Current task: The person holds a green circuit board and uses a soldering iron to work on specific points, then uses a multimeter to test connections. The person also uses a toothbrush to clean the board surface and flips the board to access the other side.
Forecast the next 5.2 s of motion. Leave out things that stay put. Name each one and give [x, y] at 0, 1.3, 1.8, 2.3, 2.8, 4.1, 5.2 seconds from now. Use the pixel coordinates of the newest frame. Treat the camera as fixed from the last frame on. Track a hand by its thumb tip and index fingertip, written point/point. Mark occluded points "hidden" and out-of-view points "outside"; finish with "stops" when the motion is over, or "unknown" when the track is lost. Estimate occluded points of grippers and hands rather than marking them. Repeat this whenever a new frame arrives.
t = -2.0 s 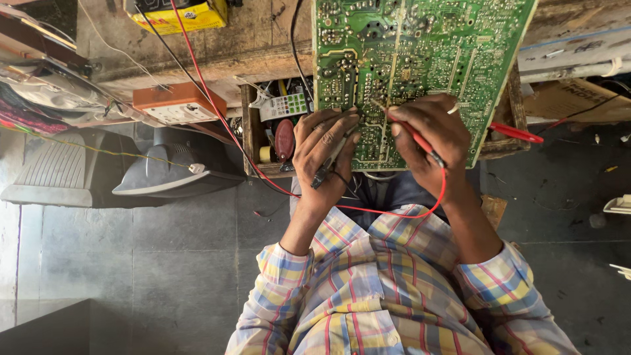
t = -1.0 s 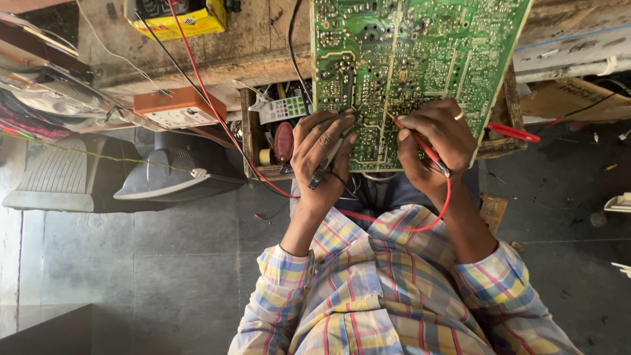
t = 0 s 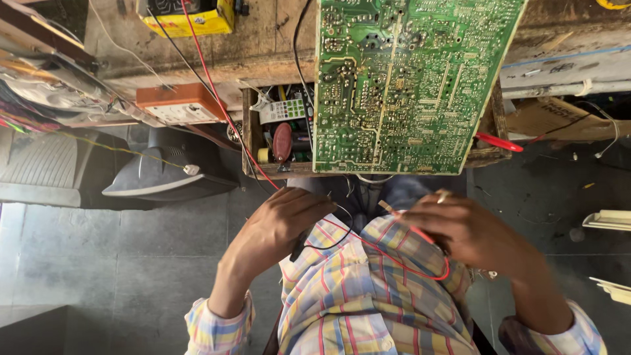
large green circuit board: [409, 77] [383, 108] [381, 154] [426, 174] [423, 160] [414, 157] [330, 124]
red multimeter probe: [414, 228] hidden hidden hidden hidden hidden [431, 191]
black multimeter probe: [304, 237] [316, 237] stops
left hand: [307, 224]/[329, 209] [279, 133]/[284, 112] [295, 246]/[302, 174] [391, 225]/[384, 206] [405, 220]/[404, 208] [435, 208]/[431, 171] [312, 135]/[336, 117]
right hand: [418, 243]/[397, 219] [429, 148]/[471, 97] [421, 179]/[413, 143] [425, 197]/[415, 166] [416, 197]/[405, 167] [406, 165]/[394, 141] [495, 207]/[471, 194]

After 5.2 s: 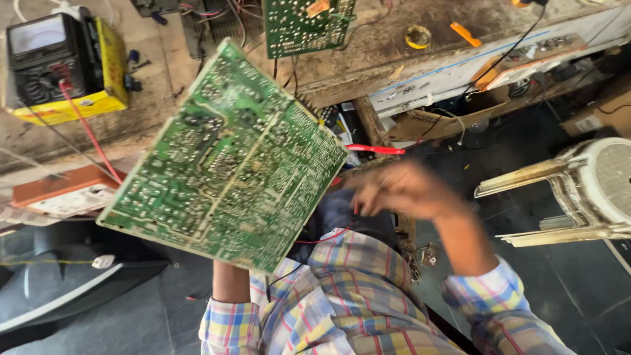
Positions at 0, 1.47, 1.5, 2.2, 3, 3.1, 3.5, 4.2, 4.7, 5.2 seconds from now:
large green circuit board: [229, 163] [239, 157] [238, 158] [239, 151] [233, 160] [232, 157] [236, 153] [223, 162] [224, 164] [231, 156]
soldering iron: hidden hidden hidden [281, 159] [279, 156] [279, 154] [284, 144] [210, 104] [219, 117] [227, 90]
left hand: [218, 178]/[238, 156] [206, 188]/[221, 164] [206, 187]/[221, 164] [218, 184]/[234, 162] [216, 182]/[239, 159] [214, 182]/[239, 159] [213, 177]/[241, 154] [200, 187]/[223, 162] [198, 183]/[227, 162] [204, 180]/[234, 160]
right hand: [378, 192]/[362, 189] [471, 66]/[467, 65] [473, 71]/[468, 70] [304, 165]/[305, 146] [299, 160]/[300, 145] [298, 157]/[300, 143] [300, 142]/[307, 138] [211, 79]/[227, 78] [202, 74]/[213, 76] [224, 54]/[238, 53]

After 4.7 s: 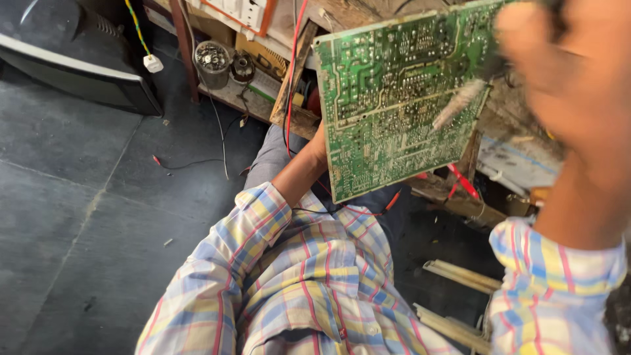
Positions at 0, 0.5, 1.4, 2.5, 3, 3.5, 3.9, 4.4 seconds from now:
soldering iron: [490, 69] [526, 57] [523, 65] [497, 116] [526, 135] [544, 133] [540, 129] [535, 129]
right hand: [553, 26]/[540, 35] [594, 32]/[584, 40] [577, 64]/[566, 62] [521, 122]/[532, 115] [563, 149]/[559, 138] [601, 139]/[577, 144] [592, 133]/[575, 139] [589, 132]/[568, 140]

